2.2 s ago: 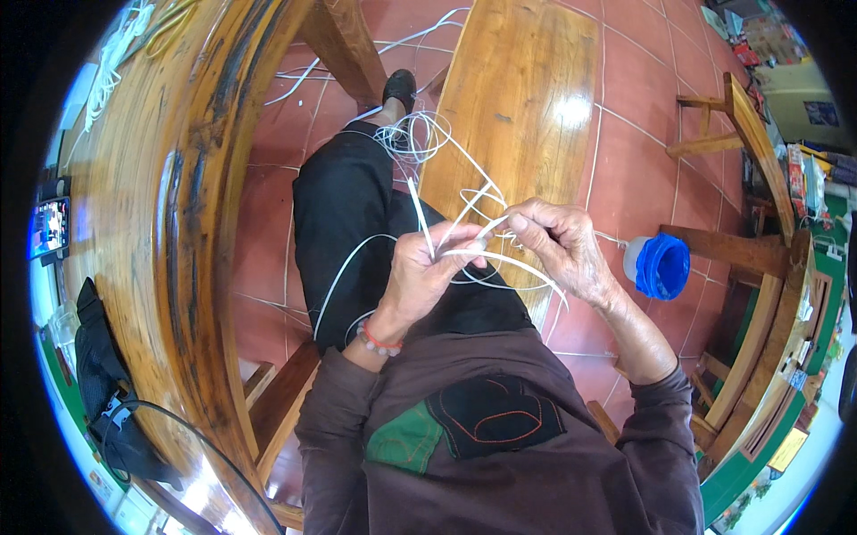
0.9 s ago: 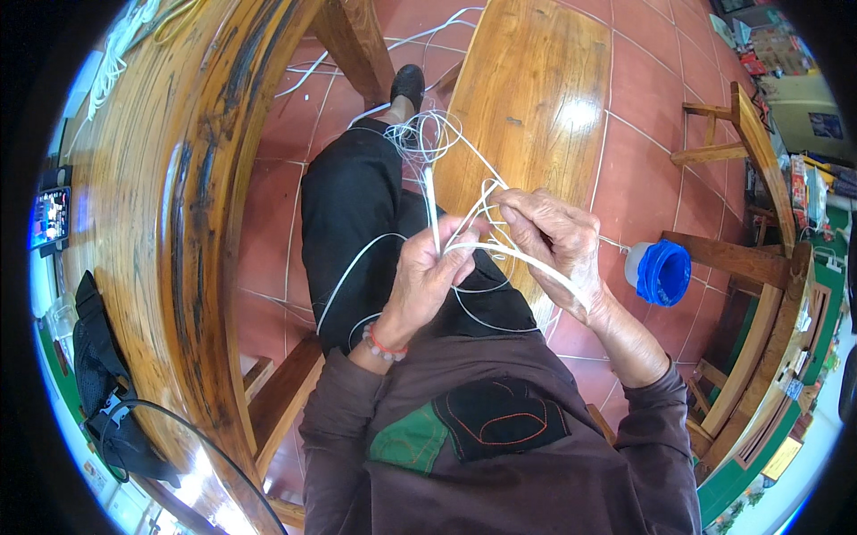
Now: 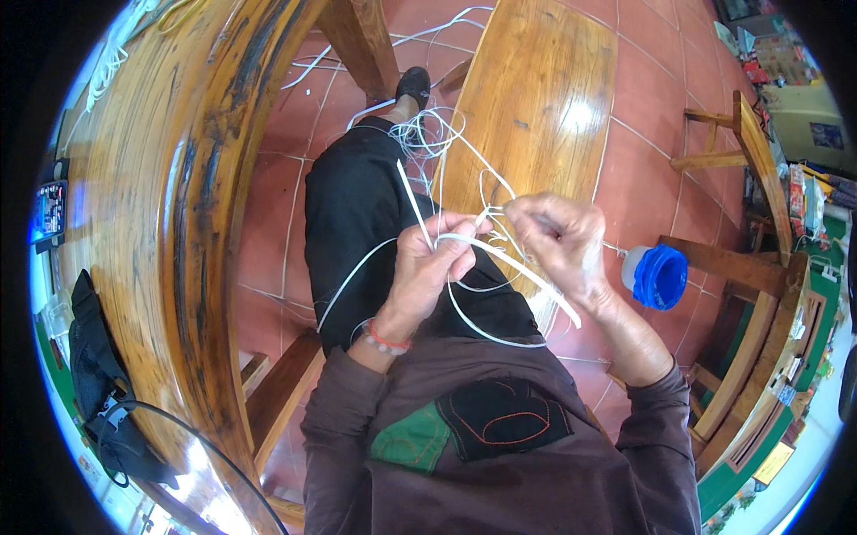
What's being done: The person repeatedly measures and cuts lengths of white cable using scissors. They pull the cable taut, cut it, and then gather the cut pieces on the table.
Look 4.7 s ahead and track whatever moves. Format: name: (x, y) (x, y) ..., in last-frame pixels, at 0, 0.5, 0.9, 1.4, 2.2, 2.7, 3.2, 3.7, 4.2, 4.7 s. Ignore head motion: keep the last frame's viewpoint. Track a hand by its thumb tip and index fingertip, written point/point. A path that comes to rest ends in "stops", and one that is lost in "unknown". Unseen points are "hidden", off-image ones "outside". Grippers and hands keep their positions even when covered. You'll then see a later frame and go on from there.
yellow-handled scissors: (175, 15) (175, 15) (175, 15) (175, 15) outside (534, 245) (532, 265) (555, 254) (581, 173) (699, 179)
bunch of white cable strands: (462, 238) (471, 222) (466, 238) (464, 226) (438, 225) (468, 218) (482, 234) (488, 236) (468, 233) (440, 251)
left hand: (468, 226)/(483, 226) (462, 234)/(480, 238) (465, 246)/(477, 234) (476, 237)/(484, 225) (452, 234)/(451, 218) (476, 221)/(478, 208) (497, 240)/(496, 228) (499, 244)/(500, 235) (465, 237)/(470, 234) (449, 254)/(448, 254)
right hand: (513, 224)/(510, 213) (517, 204)/(515, 205) (523, 203)/(515, 198) outside outside (517, 271)/(513, 258) (508, 287)/(499, 253) (521, 270)/(520, 270) (551, 185)/(567, 180) (694, 178)/(686, 171)

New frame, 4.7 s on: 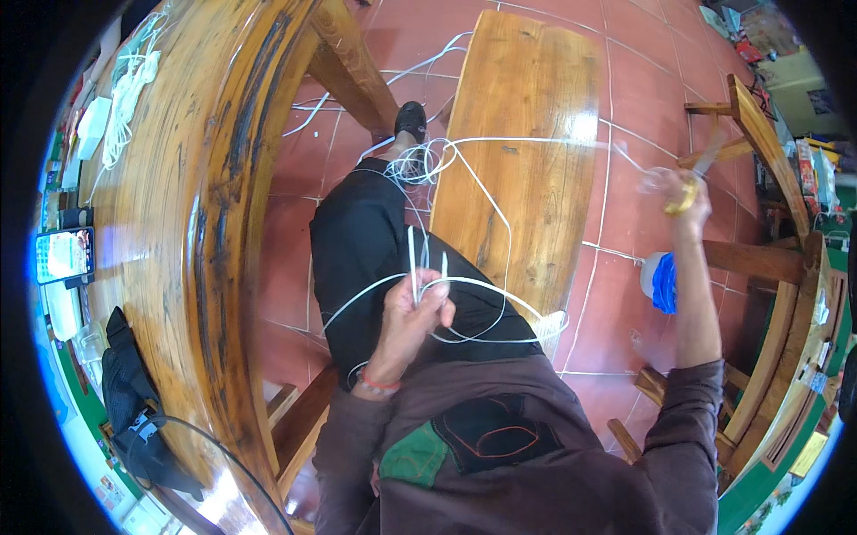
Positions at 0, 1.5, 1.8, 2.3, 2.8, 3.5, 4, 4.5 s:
yellow-handled scissors: (695, 178) (547, 149) stops
bunch of white cable strands: (435, 281) (429, 268) (433, 262) (450, 267) (421, 247) (444, 266) stops
left hand: (443, 283)/(444, 284) (443, 270)/(450, 269) (436, 269)/(454, 274) (424, 265)/(450, 259) (385, 259)/(404, 248) (438, 267)/(467, 263) (447, 271)/(470, 293) (452, 276)/(465, 303)
right hand: (692, 177)/(683, 172) (433, 248)/(431, 247) (447, 196)/(442, 200) (514, 188)/(501, 203) (510, 240)/(505, 237) (448, 244)/(447, 253) (442, 243)/(443, 245) (455, 232)/(447, 219)

